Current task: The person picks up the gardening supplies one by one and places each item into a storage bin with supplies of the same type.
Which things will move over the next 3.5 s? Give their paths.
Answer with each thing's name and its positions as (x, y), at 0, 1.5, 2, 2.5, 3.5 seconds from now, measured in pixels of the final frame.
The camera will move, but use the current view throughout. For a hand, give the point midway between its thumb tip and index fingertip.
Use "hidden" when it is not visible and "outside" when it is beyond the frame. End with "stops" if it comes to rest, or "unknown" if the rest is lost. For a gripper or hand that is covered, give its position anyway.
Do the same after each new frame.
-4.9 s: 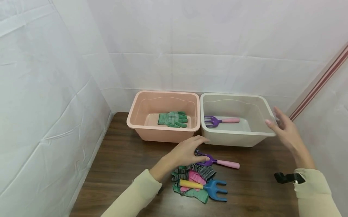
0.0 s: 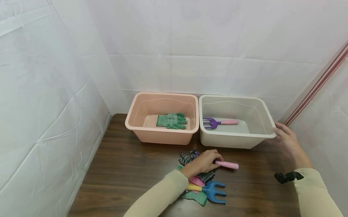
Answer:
purple hand rake with pink handle: (216, 162) (217, 158) (217, 155) (216, 152) (215, 146)
left hand: (216, 161) (217, 156) (217, 154) (216, 151) (215, 145)

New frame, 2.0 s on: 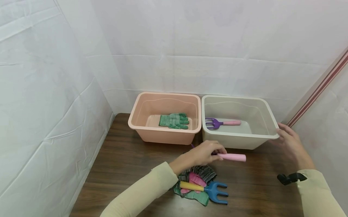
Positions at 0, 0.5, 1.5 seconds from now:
purple hand rake with pink handle: (219, 156) (218, 152) (218, 146)
left hand: (219, 154) (218, 151) (217, 145)

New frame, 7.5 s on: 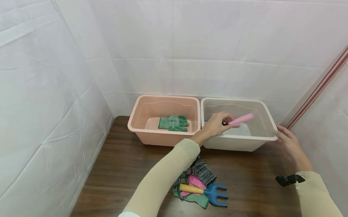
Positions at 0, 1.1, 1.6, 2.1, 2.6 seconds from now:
left hand: (227, 123) (229, 119) (229, 119) (230, 120) (224, 129)

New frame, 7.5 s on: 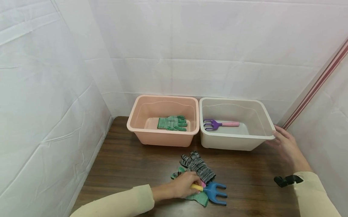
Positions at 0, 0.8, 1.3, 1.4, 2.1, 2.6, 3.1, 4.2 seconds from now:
blue hand rake with yellow handle: (204, 189) (206, 181) (206, 169) (206, 167) (207, 161) (208, 157) (210, 152) (214, 146)
left hand: (196, 186) (196, 177) (197, 166) (197, 165) (198, 160) (198, 156) (200, 150) (204, 146)

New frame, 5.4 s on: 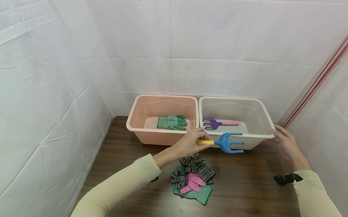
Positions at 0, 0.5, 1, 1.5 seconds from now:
blue hand rake with yellow handle: (215, 142) (217, 136) (221, 129) (225, 123)
left hand: (205, 142) (207, 136) (211, 129) (215, 125)

